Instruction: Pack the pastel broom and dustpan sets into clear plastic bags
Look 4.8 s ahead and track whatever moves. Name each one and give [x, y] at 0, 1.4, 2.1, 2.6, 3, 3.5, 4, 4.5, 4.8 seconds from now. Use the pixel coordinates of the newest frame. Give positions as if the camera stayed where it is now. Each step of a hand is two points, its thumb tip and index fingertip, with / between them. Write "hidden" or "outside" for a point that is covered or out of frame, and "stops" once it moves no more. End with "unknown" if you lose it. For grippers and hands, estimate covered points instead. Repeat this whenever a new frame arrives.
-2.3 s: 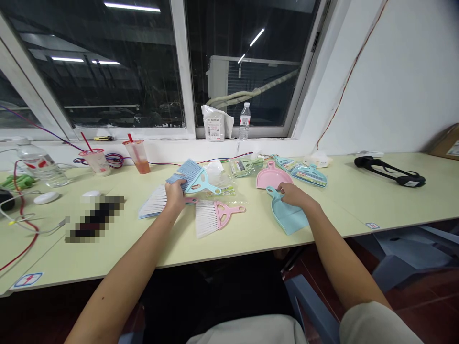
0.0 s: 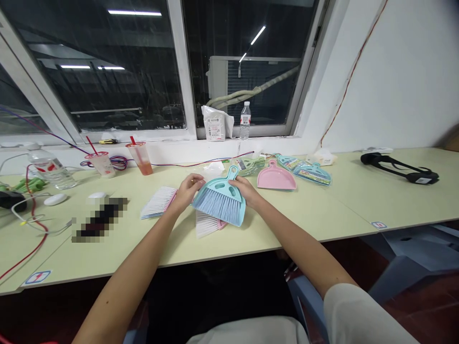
blue hand broom: [223, 194] [224, 205] [240, 174] [242, 173] [242, 173] [241, 175] [240, 175] [245, 172] [247, 173]
light blue dustpan: [222, 199] [224, 211] [239, 177] [242, 176] [242, 176] [242, 177] [240, 178] [245, 175] [247, 175]
yellow printed label card: [225, 191] [225, 191] [225, 191] [225, 191] [225, 191] [225, 191] [226, 190] [223, 183] [222, 177]
left hand: [203, 182]/[202, 180] [219, 192]/[215, 196] [213, 195]/[214, 188] [221, 193]/[223, 193] [214, 185]/[214, 187] [219, 192]/[216, 190] [215, 192]/[215, 195] [211, 186]/[210, 191] [210, 180]/[210, 183]
right hand: [227, 182]/[228, 181] [221, 189]/[226, 194] [244, 174]/[244, 172] [247, 173]/[247, 171] [246, 172]/[247, 171] [247, 174]/[246, 171] [246, 175]/[244, 172] [250, 174]/[251, 171] [252, 174]/[252, 171]

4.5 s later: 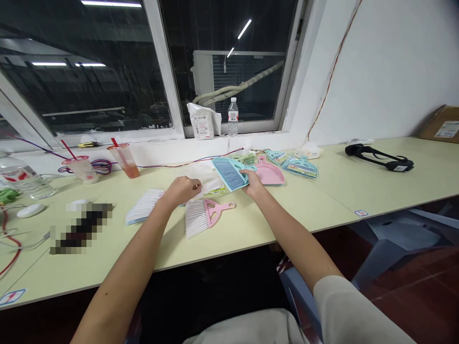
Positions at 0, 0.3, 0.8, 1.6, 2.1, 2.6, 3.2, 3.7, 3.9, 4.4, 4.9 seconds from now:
blue hand broom: [233, 170] [235, 171] [234, 171] [224, 179] [223, 180] [222, 181] [221, 182] [222, 181] [222, 180] [222, 180] [233, 172]
light blue dustpan: [232, 173] [234, 174] [234, 173] [224, 184] [223, 185] [222, 186] [221, 186] [222, 186] [222, 185] [222, 185] [232, 176]
yellow printed label card: [208, 183] [205, 178] [193, 185] [211, 183] [211, 181] [213, 180] [203, 166] [215, 183] [216, 184] [216, 184] [227, 174]
left hand: [199, 186]/[199, 191] [196, 180]/[197, 184] [191, 170]/[190, 177] [208, 180]/[207, 172] [206, 184]/[209, 171] [210, 183]/[209, 170] [202, 173]/[199, 163] [207, 186]/[211, 176] [208, 187]/[212, 175] [213, 187]/[212, 177] [198, 181]/[199, 180]
right hand: [239, 172]/[239, 169] [240, 172]/[241, 169] [240, 172]/[240, 169] [225, 180]/[229, 176] [224, 180]/[229, 176] [224, 180]/[229, 176] [225, 181]/[229, 177] [224, 181]/[228, 176] [224, 181]/[228, 177] [224, 181]/[228, 177] [236, 174]/[238, 170]

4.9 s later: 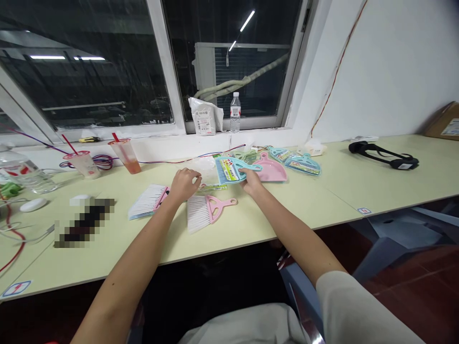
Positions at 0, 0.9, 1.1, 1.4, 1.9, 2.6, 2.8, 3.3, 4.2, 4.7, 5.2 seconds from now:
blue hand broom: [235, 168] [237, 167] [237, 167] [236, 167] [234, 169] [227, 173] [225, 174] [221, 175] [215, 175] [196, 170] [200, 169]
light blue dustpan: [234, 172] [236, 171] [236, 171] [235, 171] [232, 173] [227, 179] [225, 178] [219, 179] [214, 179] [196, 173] [199, 172]
yellow printed label card: [229, 170] [231, 169] [231, 168] [231, 169] [228, 171] [220, 176] [218, 177] [214, 177] [208, 177] [191, 171] [194, 170]
clear plastic bag: [201, 167] [201, 167] [201, 167] [203, 164] [202, 166] [213, 167] [211, 170] [219, 174] [225, 167] [239, 162] [239, 161]
left hand: [200, 177]/[201, 176] [199, 186]/[204, 180] [199, 183]/[204, 178] [198, 174]/[197, 171] [197, 159]/[194, 149] [221, 179]/[229, 177] [198, 167]/[197, 163] [205, 184]/[208, 173] [201, 177]/[203, 175] [184, 173]/[183, 168] [185, 171]/[186, 168]
right hand: [238, 171]/[240, 166] [240, 169]/[242, 165] [241, 169]/[242, 165] [240, 169]/[242, 164] [238, 171]/[239, 166] [229, 168]/[230, 170] [230, 173]/[232, 172] [231, 173]/[230, 171] [235, 167]/[231, 170] [250, 164]/[248, 160] [248, 165]/[250, 160]

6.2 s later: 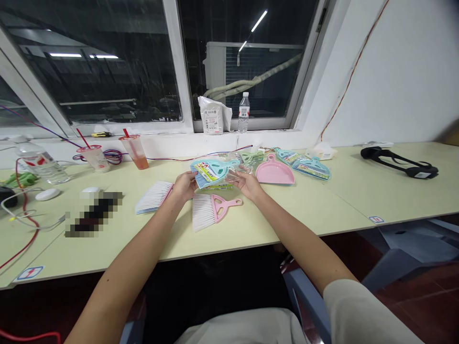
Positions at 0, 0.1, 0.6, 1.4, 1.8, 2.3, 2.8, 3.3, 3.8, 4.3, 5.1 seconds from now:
blue hand broom: [212, 171] [212, 171] [213, 170] [218, 178] [220, 178] [220, 177] [220, 176] [219, 183] stops
light blue dustpan: [211, 174] [212, 174] [212, 172] [218, 181] [220, 181] [219, 180] [219, 179] [218, 186] stops
yellow printed label card: [206, 172] [207, 172] [206, 171] [212, 178] [213, 178] [213, 177] [214, 176] [213, 183] stops
clear plastic bag: [232, 168] [232, 168] [231, 168] [232, 181] [233, 182] [230, 182] [224, 179] [221, 186] stops
left hand: [198, 174]/[198, 171] [199, 174]/[200, 171] [199, 172]/[200, 170] [204, 176]/[204, 175] [207, 175]/[204, 176] [204, 172]/[206, 173] [199, 174]/[199, 171] [206, 177]/[203, 173] [204, 174]/[203, 174] [209, 180]/[204, 177] [208, 176]/[206, 177]
right hand: [236, 173]/[242, 167] [235, 174]/[241, 167] [244, 165]/[239, 167] [237, 173]/[234, 171] [238, 171]/[234, 169] [240, 165]/[236, 173] [240, 166]/[246, 177] [238, 169]/[246, 180] stops

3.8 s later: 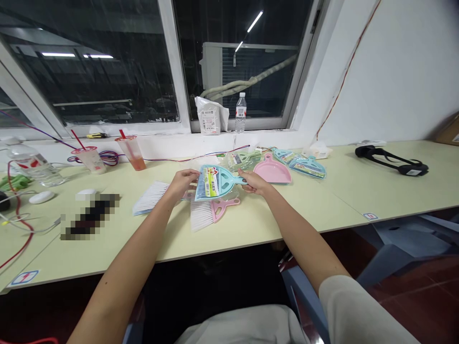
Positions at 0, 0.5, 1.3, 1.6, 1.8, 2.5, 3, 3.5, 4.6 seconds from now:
blue hand broom: [217, 182] [216, 182] [216, 183] [217, 185] [217, 186] [217, 184] [217, 182] [218, 177] [216, 191]
clear plastic bag: [219, 184] [218, 185] [218, 186] [217, 188] [217, 189] [218, 187] [218, 186] [218, 181] [216, 195]
left hand: [202, 175]/[200, 174] [207, 180]/[202, 178] [206, 176]/[204, 177] [208, 180]/[204, 180] [207, 181]/[203, 181] [207, 183]/[209, 176] [210, 182]/[210, 177] [203, 175]/[199, 169] [203, 172]/[200, 174]
right hand: [236, 167]/[244, 178] [236, 167]/[243, 179] [234, 169]/[242, 180] [234, 171]/[242, 182] [234, 171]/[243, 182] [235, 169]/[244, 179] [236, 168]/[244, 178] [237, 166]/[245, 177] [231, 172]/[232, 173]

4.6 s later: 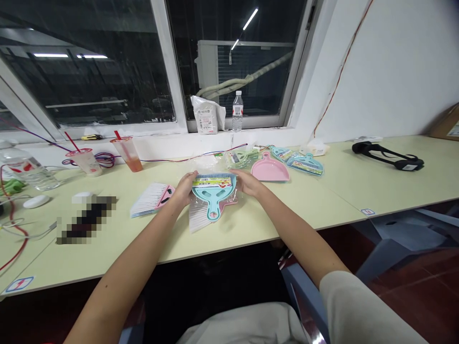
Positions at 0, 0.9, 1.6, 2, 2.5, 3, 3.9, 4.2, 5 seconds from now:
blue hand broom: [214, 191] [217, 195] [219, 194] [219, 193] [222, 192] [228, 189] [235, 189] [233, 187] [231, 187]
light blue dustpan: [214, 191] [217, 195] [219, 194] [219, 193] [222, 192] [228, 190] [235, 190] [233, 188] [231, 188]
yellow printed label card: [214, 183] [215, 188] [217, 187] [217, 186] [220, 184] [225, 183] [230, 183] [229, 180] [228, 180]
clear plastic bag: [214, 195] [217, 194] [219, 196] [219, 194] [222, 193] [228, 190] stops
left hand: [201, 172]/[197, 174] [204, 178]/[201, 177] [207, 179]/[201, 176] [206, 179]/[200, 179] [209, 178]/[207, 175] [207, 183]/[212, 180] [206, 181]/[216, 184] [208, 178]/[211, 168] [210, 175]/[207, 168]
right hand: [229, 172]/[230, 172] [227, 176]/[228, 174] [229, 177]/[231, 172] [231, 177]/[236, 175] [234, 176]/[241, 176] [235, 173]/[244, 173] [238, 176]/[245, 174] [239, 174]/[247, 172] [243, 164]/[251, 167]

